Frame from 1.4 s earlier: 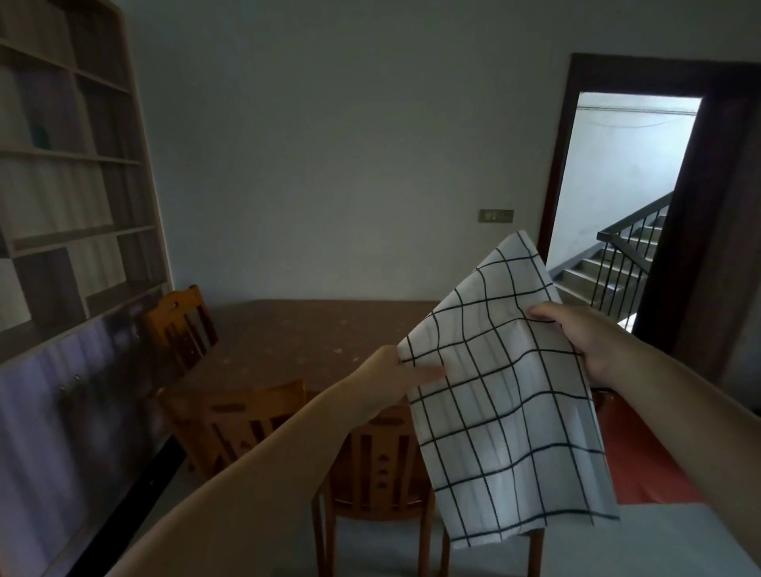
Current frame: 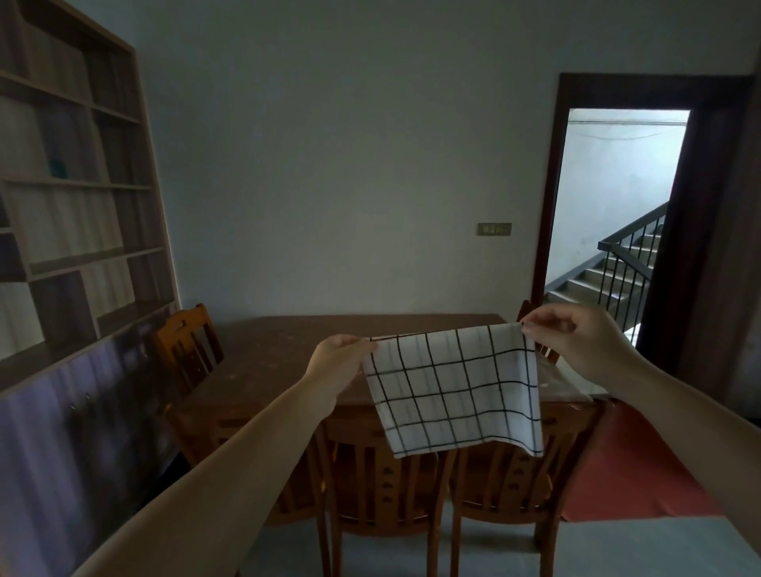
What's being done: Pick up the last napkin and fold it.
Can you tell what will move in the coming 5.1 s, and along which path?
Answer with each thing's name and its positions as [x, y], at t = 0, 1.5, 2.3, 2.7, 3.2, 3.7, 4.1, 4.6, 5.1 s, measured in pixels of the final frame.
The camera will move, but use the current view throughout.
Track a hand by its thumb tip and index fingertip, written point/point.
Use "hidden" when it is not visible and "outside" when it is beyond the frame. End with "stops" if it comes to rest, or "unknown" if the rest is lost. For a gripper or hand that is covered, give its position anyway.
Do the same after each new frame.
white checked napkin: [458, 388] [491, 409] [474, 419] [474, 409] [472, 417] [459, 415] [468, 418] [466, 434] [487, 418]
left hand: [376, 338]/[364, 336] [447, 339]/[451, 335] [419, 329]/[416, 331] [416, 323]/[414, 325] [422, 318]/[427, 317] [430, 327]/[436, 329] [441, 322]/[442, 343] [450, 322]/[413, 359] [465, 351]/[451, 370]
right hand: [522, 329]/[518, 328] [509, 342]/[510, 343] [515, 338]/[511, 333] [527, 333]/[524, 333] [526, 342]/[522, 330] [498, 350]/[499, 338] [452, 308]/[478, 337] [457, 287]/[458, 313] [459, 294]/[457, 309]

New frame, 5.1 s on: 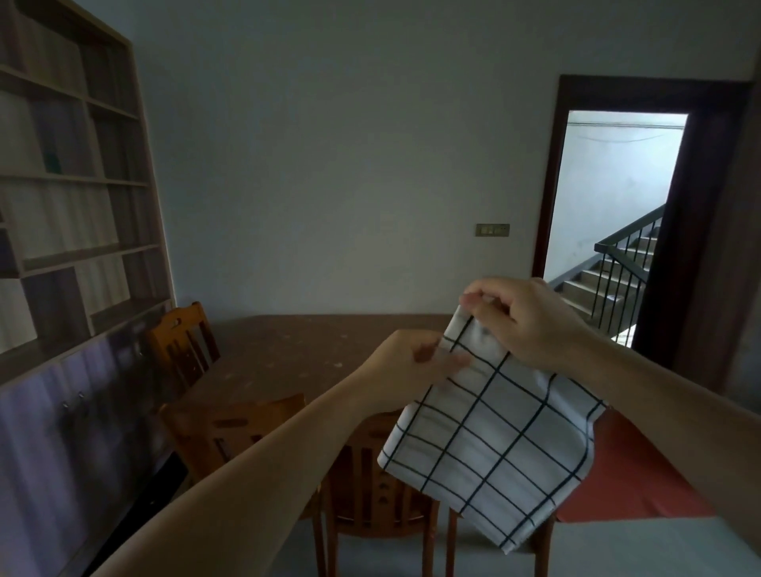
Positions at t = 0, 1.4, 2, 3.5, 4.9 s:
white checked napkin: [490, 425] [456, 367] [477, 379] [472, 410] [467, 376]
left hand: [468, 356]/[453, 375] [414, 336]/[420, 341] [402, 347]/[417, 343] [434, 344]/[429, 358] [451, 270]/[431, 303]
right hand: [462, 298]/[460, 314] [476, 365]/[484, 363] [518, 391]/[518, 383] [482, 307]/[478, 340] [479, 324]/[472, 344]

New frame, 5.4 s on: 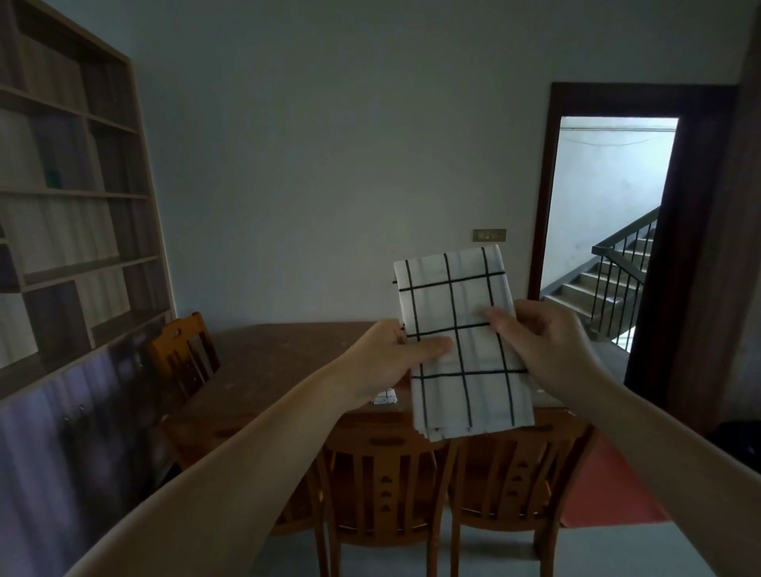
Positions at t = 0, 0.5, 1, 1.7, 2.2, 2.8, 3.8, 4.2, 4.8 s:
white checked napkin: [461, 343] [449, 343] [440, 372] [466, 373] [467, 366] [462, 366] [489, 401] [490, 368] [503, 410]
left hand: [448, 344]/[453, 343] [415, 340]/[418, 338] [399, 345]/[422, 339] [418, 352]/[445, 362] [436, 345]/[449, 380] [427, 339]/[424, 374] [460, 348]/[444, 383] [488, 379]/[491, 373] [476, 387]/[487, 402]
right hand: [486, 311]/[479, 324] [481, 340]/[465, 337] [486, 344]/[467, 354] [497, 340]/[480, 343] [505, 343]/[483, 339] [483, 384]/[471, 333] [470, 337]/[468, 362] [510, 316]/[503, 334] [479, 364]/[477, 361]

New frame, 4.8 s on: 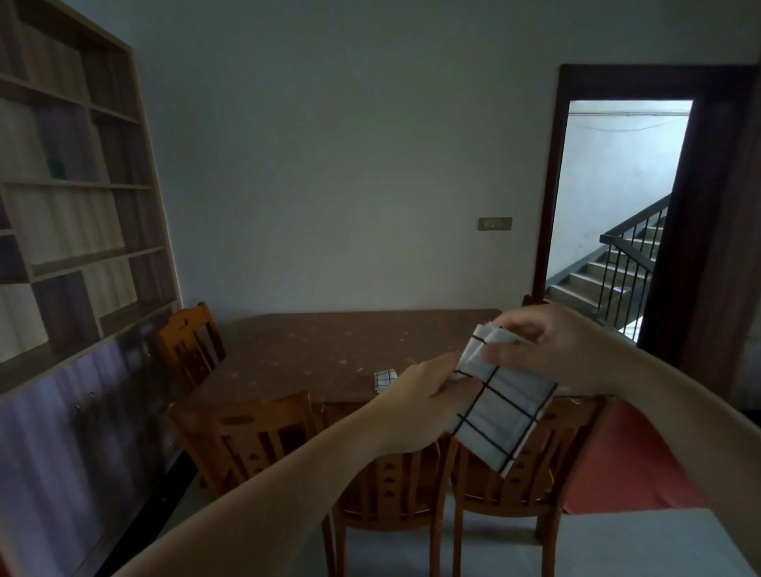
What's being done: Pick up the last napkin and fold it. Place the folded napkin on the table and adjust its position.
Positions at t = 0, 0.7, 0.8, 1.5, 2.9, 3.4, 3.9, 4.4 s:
white checked napkin: [502, 396] [500, 370] [498, 367] [515, 423] [283, 352] [270, 373] [273, 380] [272, 381]
left hand: [476, 373]/[487, 388] [485, 373]/[487, 374] [469, 363]/[476, 368] [488, 368]/[492, 384] [275, 361]/[277, 361] [262, 382]/[260, 379] [265, 384]/[266, 384] [263, 390]/[261, 385]
right hand: [477, 349]/[476, 347] [509, 306]/[533, 346] [516, 310]/[527, 349] [508, 354]/[512, 388] [288, 355]/[286, 359] [279, 376]/[280, 375] [282, 384]/[281, 382] [279, 383]/[286, 377]

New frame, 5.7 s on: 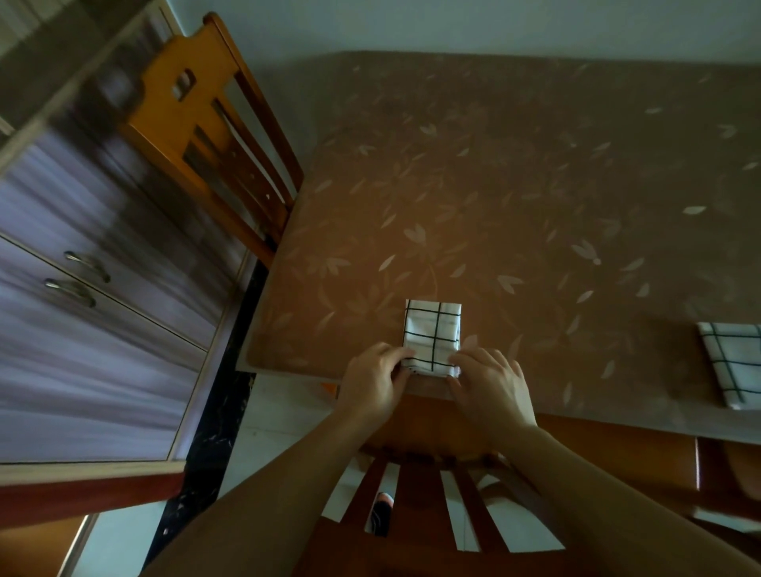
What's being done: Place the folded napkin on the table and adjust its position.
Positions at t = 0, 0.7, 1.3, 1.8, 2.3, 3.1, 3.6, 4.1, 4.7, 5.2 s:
white checked napkin: [736, 363] [736, 363] [736, 363] [736, 363] [736, 363] [737, 366] [717, 380] [738, 384] [758, 393] [758, 393]
left hand: [410, 364]/[413, 348] [411, 372]/[414, 359] [420, 386]/[421, 358] [601, 407]/[564, 341] outside [733, 390]/[708, 379] [707, 402]/[683, 389] [726, 398]/[697, 378] outside outside
right hand: [451, 386]/[449, 367] [454, 390]/[452, 383] [448, 388]/[451, 368] [699, 414]/[701, 380] outside outside outside/[757, 411] outside outside outside

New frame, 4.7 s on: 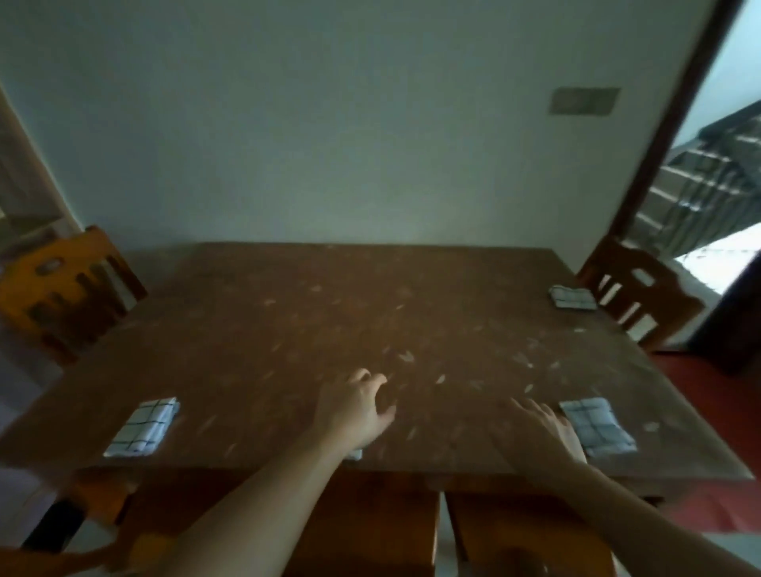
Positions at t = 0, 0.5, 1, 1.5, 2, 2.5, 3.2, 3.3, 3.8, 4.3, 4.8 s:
white checked napkin: [598, 427] [598, 427] [598, 427] [586, 428] [567, 429] [571, 434] [572, 435] [574, 435] [589, 434] stops
left hand: [400, 404]/[388, 376] [569, 433]/[543, 399] [608, 451]/[583, 427] [594, 434]/[580, 435] [567, 436]/[557, 434] [570, 437]/[559, 437] [572, 447]/[559, 433] [570, 448]/[556, 433] [581, 431]/[564, 415] [735, 429]/[698, 401] outside
right hand: [481, 420]/[487, 394] [730, 470]/[721, 458] [718, 458]/[726, 479] [627, 436]/[644, 458] [606, 442]/[607, 452] [608, 448]/[611, 450] [591, 439]/[586, 413] [598, 446]/[592, 420] [631, 436]/[621, 414] outside outside

